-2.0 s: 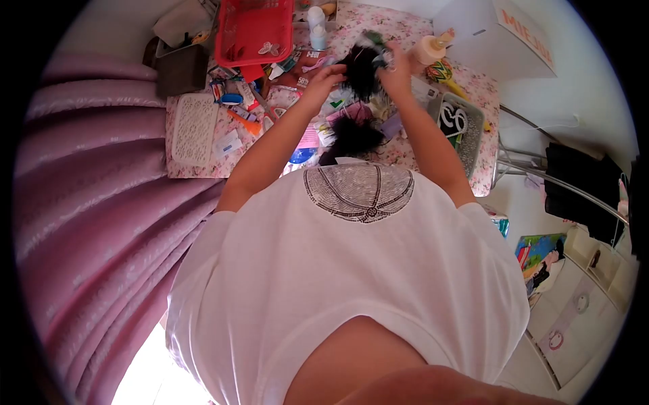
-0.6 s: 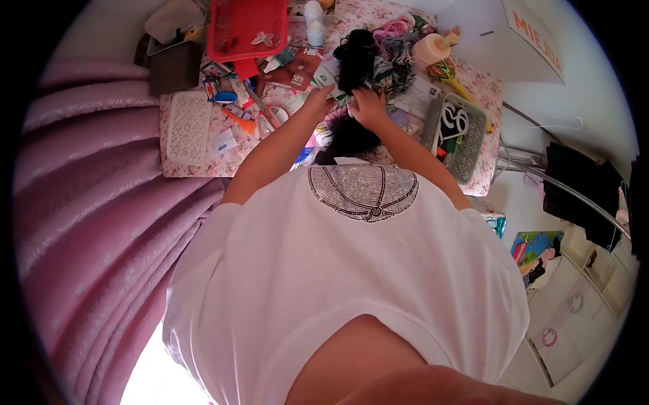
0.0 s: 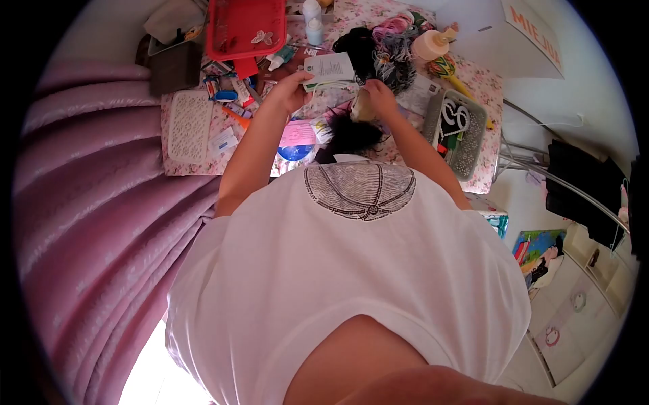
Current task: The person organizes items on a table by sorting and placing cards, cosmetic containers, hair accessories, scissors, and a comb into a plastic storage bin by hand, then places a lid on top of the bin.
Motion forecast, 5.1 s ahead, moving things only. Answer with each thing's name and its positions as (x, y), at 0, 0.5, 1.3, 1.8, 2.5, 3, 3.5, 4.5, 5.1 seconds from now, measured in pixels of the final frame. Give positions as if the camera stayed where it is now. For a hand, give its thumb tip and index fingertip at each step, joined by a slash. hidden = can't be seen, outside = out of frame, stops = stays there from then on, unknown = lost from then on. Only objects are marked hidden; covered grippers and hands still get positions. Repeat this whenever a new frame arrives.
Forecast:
stack of white and green cards: (330, 70) (347, 82) (400, 81) (367, 96) (371, 101) (358, 119) (379, 130) (496, 128) (499, 121)
left hand: (310, 74)/(315, 73) (331, 94)/(336, 88) (315, 99)/(316, 101) (312, 96)/(307, 93) (362, 116)/(366, 97) (363, 125)/(363, 99) (375, 129)/(380, 128) (465, 136)/(465, 126) (462, 141)/(463, 126)
right hand: (369, 84)/(369, 81) (371, 83)/(367, 77) (411, 83)/(410, 74) (380, 96)/(379, 84) (353, 96)/(394, 72) (348, 105)/(381, 78) (381, 128)/(397, 98) (497, 136)/(501, 129) (500, 131)/(501, 124)

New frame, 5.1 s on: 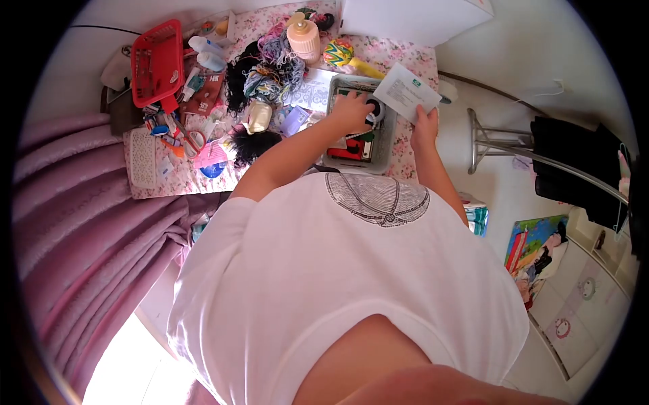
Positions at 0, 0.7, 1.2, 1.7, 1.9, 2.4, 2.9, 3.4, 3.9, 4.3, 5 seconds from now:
stack of white and green cards: (407, 93) (401, 90) (398, 88) (389, 90) (374, 94) (359, 102) (363, 104) (363, 107) (364, 108) (357, 107) (357, 107)
white plastic rings: (371, 111) (363, 134) (365, 137) (366, 139) (360, 136) (356, 144) hidden hidden hidden (354, 134) (354, 135)
left hand: (368, 128)/(369, 111) (375, 118)/(361, 103) (380, 122)/(372, 107) (377, 123)/(366, 113) (374, 129)/(366, 117) (371, 138)/(366, 122) (360, 134)/(364, 114) (339, 131)/(347, 107) (332, 131)/(348, 114) (310, 140)/(316, 130) (210, 151)/(212, 144)
right hand: (419, 106)/(423, 98) (414, 99)/(418, 92) (412, 95)/(415, 88) (408, 95)/(408, 89) (397, 96)/(397, 88) (370, 110)/(372, 105) (370, 116)/(370, 107) (381, 130)/(372, 120) (385, 127)/(375, 118) (358, 124)/(354, 113) (257, 146)/(247, 125)

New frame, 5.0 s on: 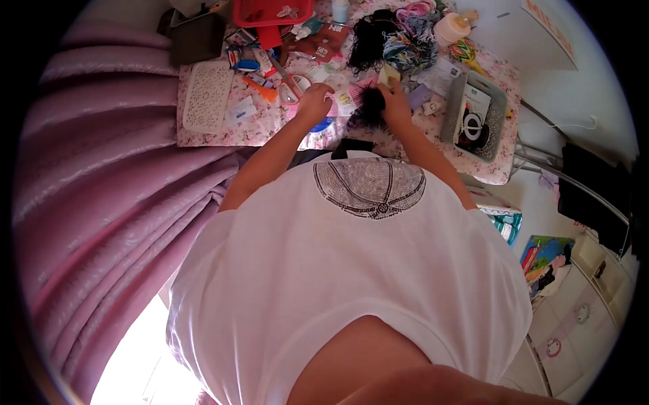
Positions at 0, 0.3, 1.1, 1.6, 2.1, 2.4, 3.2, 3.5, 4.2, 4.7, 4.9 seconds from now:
pink card packet: (338, 104) (355, 96) (328, 70) (319, 74) (329, 46) (351, 45) (365, 41) (394, 48) (498, 87) (478, 92) (479, 92)
pink card packet: hidden (324, 106) (324, 106) (315, 104) (376, 50) (351, 47) (366, 46) (401, 53) (508, 96) (485, 97) (486, 97)
black feathery hair accessory: (371, 106) (396, 93) (389, 95) (386, 110) stops
left hand: (330, 99)/(332, 92) (328, 97)/(327, 91) (307, 67)/(306, 67) (300, 75)/(299, 69) (329, 57)/(330, 47) (350, 53)/(344, 43) (374, 73)/(370, 54) (409, 58)/(382, 34) (497, 105)/(489, 85) (473, 106)/(470, 102) (470, 110)/(468, 106)
right hand: (383, 110)/(380, 86) (403, 95)/(406, 80) (386, 97)/(394, 74) (344, 106)/(344, 85) (395, 43)/(396, 36) (366, 48)/(355, 44) (385, 55)/(381, 46) (409, 71)/(410, 63) (490, 106)/(493, 103) (476, 108)/(486, 87) (474, 103)/(484, 81)

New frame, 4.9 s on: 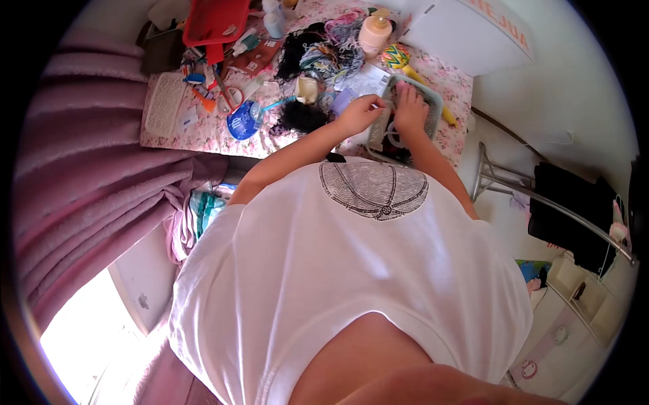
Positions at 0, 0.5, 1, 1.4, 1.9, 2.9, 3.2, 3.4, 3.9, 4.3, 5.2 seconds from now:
pink card packet: (403, 95) (401, 121) (397, 105) hidden hidden (384, 108) (384, 108) (384, 108) (384, 108) (384, 108) hidden
pink card packet: (405, 97) (403, 125) (400, 109) hidden hidden (386, 114) (386, 114) (386, 114) (386, 114) (386, 114) hidden
white printed leaflet: (367, 82) (367, 82) (367, 82) (367, 82) (367, 82) (362, 89) (353, 89) (362, 94) (362, 85) (360, 65) (403, 110)
left hand: (382, 111)/(382, 108) (339, 106)/(340, 103) (297, 100)/(299, 96) (266, 82)/(264, 73) (277, 76)/(279, 68) (284, 72)/(286, 67) (290, 73)/(292, 67) (300, 75)/(302, 68) (350, 91)/(344, 77) (318, 66)/(322, 60) (384, 98)/(393, 69)
right hand: (399, 108)/(408, 83) (411, 106)/(415, 92) (390, 104)/(396, 91) (392, 98)/(403, 88) (379, 70)/(381, 60) (359, 74)/(361, 67) (358, 77)/(359, 71) (363, 78)/(366, 73) (359, 70)/(362, 68) (375, 57)/(371, 52) (429, 99)/(429, 96)

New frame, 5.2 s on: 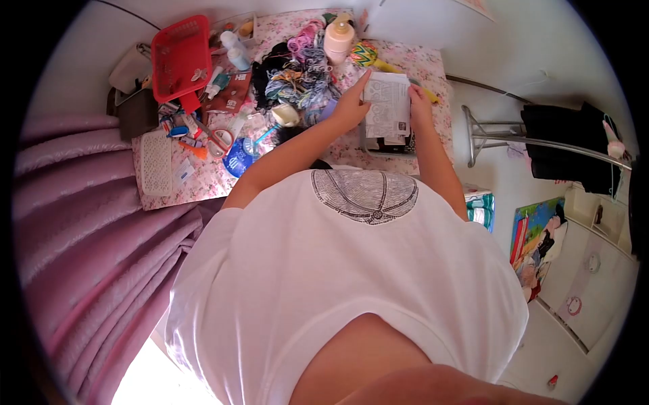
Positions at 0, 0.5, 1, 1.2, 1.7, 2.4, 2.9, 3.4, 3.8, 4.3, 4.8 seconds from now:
tangled bundle of black and multicolored yarn: (294, 75) (294, 75) (294, 75) (294, 75) (294, 75) (291, 72) (292, 68) (290, 70) (283, 63) (281, 85) (278, 96)
red clip with white trim: hidden hidden hidden hidden hidden hidden hidden (259, 27) (259, 27) (258, 67) (262, 87)
left hand: (369, 101)/(369, 71) (377, 114)/(381, 93) (381, 135)/(384, 132) (381, 135)/(379, 134) (365, 129)/(369, 121) (305, 121)/(309, 111) (279, 94)/(281, 85) (291, 90)/(290, 78) (275, 64)/(265, 57) (277, 76)/(272, 67) (256, 103)/(250, 90)
right hand: (408, 87)/(406, 83) (411, 111)/(417, 99) (392, 128)/(391, 109) (384, 133)/(385, 112) (376, 128)/(377, 105) (334, 100)/(338, 81) (299, 88)/(314, 59) (291, 88)/(292, 64) (292, 76)/(285, 67) (303, 101)/(296, 95) (304, 101)/(304, 95)

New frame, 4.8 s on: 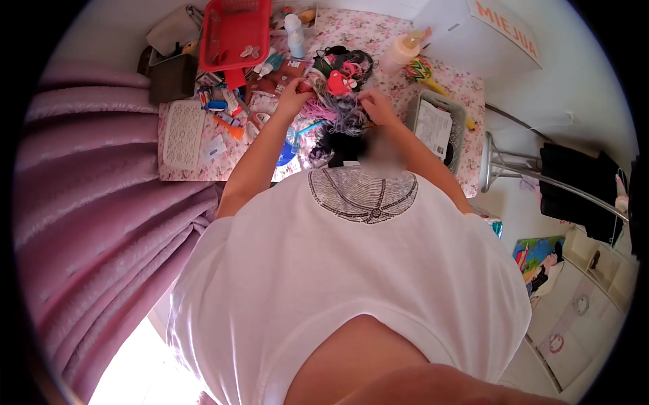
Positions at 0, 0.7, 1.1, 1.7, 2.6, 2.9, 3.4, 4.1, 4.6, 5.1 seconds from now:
tangled bundle of black and multicolored yarn: (337, 93) (341, 103) (341, 103) (345, 99) (355, 52) (347, 55) stops
black feathery hair accessory: (343, 147) (343, 147) (343, 147) (343, 147) (343, 147) (343, 147) (343, 147) (353, 137) (330, 107) (325, 109)
red clip with white trim: (340, 83) (335, 88) (358, 84) (436, 105) (429, 117) stops
small purple comb: hidden hidden hidden hidden (373, 112) (370, 114) (407, 102) (433, 127) stops
left hand: (311, 94)/(307, 80) (330, 88)/(327, 80) (348, 89)/(346, 84) (331, 106)/(329, 88) (325, 43)/(333, 41) (334, 69)/(336, 66) (332, 102)/(332, 99) (344, 142)/(344, 126) (321, 110)/(317, 105) (295, 119)/(295, 114)
right hand: (360, 103)/(361, 98) (345, 97)/(348, 90) (363, 93)/(366, 88) (444, 106)/(445, 106) (377, 112)/(377, 103) (374, 118)/(380, 100) (420, 103)/(421, 96) (434, 133)/(446, 123) (392, 136)/(390, 130) (388, 130)/(390, 119)

